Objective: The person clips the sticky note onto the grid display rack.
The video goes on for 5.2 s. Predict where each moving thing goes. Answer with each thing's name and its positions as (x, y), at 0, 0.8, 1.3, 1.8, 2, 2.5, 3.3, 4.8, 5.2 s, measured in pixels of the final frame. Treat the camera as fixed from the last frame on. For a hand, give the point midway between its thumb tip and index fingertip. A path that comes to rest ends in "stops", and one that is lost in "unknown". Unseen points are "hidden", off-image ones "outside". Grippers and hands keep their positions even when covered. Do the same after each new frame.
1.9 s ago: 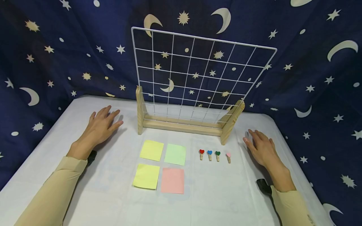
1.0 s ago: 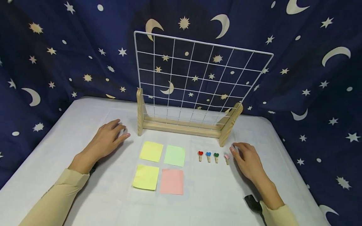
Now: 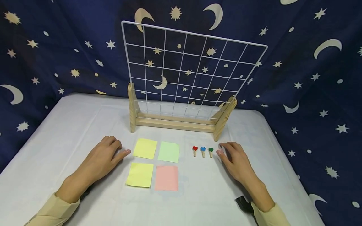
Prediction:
yellow sticky note: (140, 175) (140, 175) (140, 175) (140, 175) (140, 175) (140, 175) (142, 163) (155, 145) (152, 136)
wooden clip with pink heart: (219, 153) (221, 152) (221, 152) (222, 153) (222, 153) (221, 152) (221, 151) (203, 137) (193, 128)
left hand: (130, 153) (138, 169) (138, 167) (138, 167) (138, 167) (138, 166) (137, 158) (151, 140) (148, 131)
right hand: (225, 148) (226, 150) (226, 151) (227, 154) (227, 153) (227, 152) (227, 150) (210, 137) (200, 128)

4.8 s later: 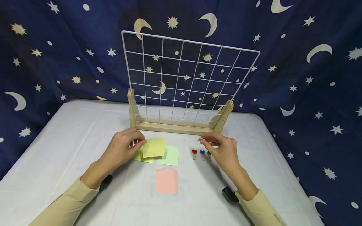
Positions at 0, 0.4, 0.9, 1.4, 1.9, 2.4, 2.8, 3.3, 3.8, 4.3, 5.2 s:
yellow sticky note: (154, 148) (151, 139) (149, 130) (149, 125) (150, 121) (149, 117) (146, 116) stops
wooden clip with pink heart: (201, 139) (191, 131) (182, 125) (173, 120) (167, 115) (163, 112) (158, 109) (156, 107) stops
left hand: (150, 143) (147, 134) (145, 126) (146, 122) (147, 117) (146, 113) (144, 112) stops
right hand: (208, 139) (197, 131) (188, 123) (180, 119) (174, 114) (170, 111) (164, 108) (163, 106) (161, 106) stops

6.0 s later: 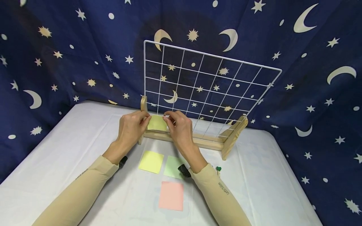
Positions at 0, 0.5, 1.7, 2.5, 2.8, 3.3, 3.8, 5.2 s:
left hand: (155, 117) (154, 116) (158, 128) (162, 144) (165, 152) (165, 163) (164, 169) (170, 193)
right hand: (169, 116) (170, 115) (178, 121) (192, 131) (200, 138) (214, 144) (220, 150) (226, 166)

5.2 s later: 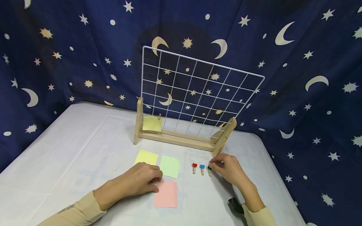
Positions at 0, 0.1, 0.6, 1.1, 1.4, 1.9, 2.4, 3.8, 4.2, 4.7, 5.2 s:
pink sticky note: (166, 194) (166, 194) (165, 198) (163, 201) (163, 202) (163, 202) (165, 197) (168, 191) (171, 179) (171, 168) (172, 160)
wooden clip with green heart: (210, 170) (210, 170) (210, 170) (210, 170) (210, 169) (211, 169) (212, 161) (209, 155) (208, 153) (209, 150) (209, 146)
left hand: (164, 189) (163, 188) (162, 188) (165, 186) (167, 190) (167, 188) (168, 185) (169, 179) (171, 173) (170, 162) (170, 156)
right hand: (217, 165) (216, 165) (214, 169) (214, 169) (214, 169) (215, 169) (216, 163) (216, 155) (217, 155) (217, 152) (217, 147)

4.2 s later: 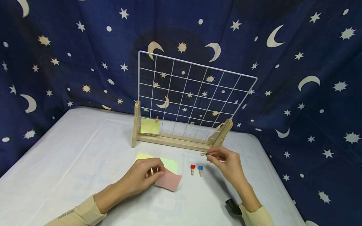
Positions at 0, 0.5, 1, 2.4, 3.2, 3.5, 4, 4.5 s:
pink sticky note: (169, 180) (169, 169) (169, 162) (172, 145) (173, 136) (173, 133) stops
wooden clip with green heart: (205, 154) (206, 151) (206, 147) (201, 135) (191, 129) (191, 128) (185, 126) (183, 125)
left hand: (169, 174) (168, 163) (168, 157) (172, 140) (173, 131) (173, 128) stops
right hand: (214, 155) (214, 152) (214, 148) (210, 135) (200, 129) (199, 129) (192, 126) (190, 125)

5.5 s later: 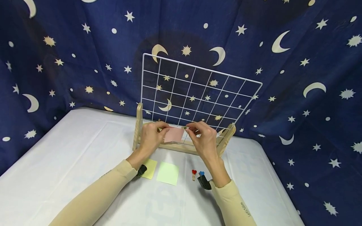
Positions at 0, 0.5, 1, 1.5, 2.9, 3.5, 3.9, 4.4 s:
left hand: (175, 128) (175, 128) (175, 128) (175, 128) (174, 128) (174, 131) (173, 139) (167, 146)
right hand: (193, 128) (193, 128) (192, 128) (190, 128) (189, 125) (192, 124) (192, 133) (202, 145)

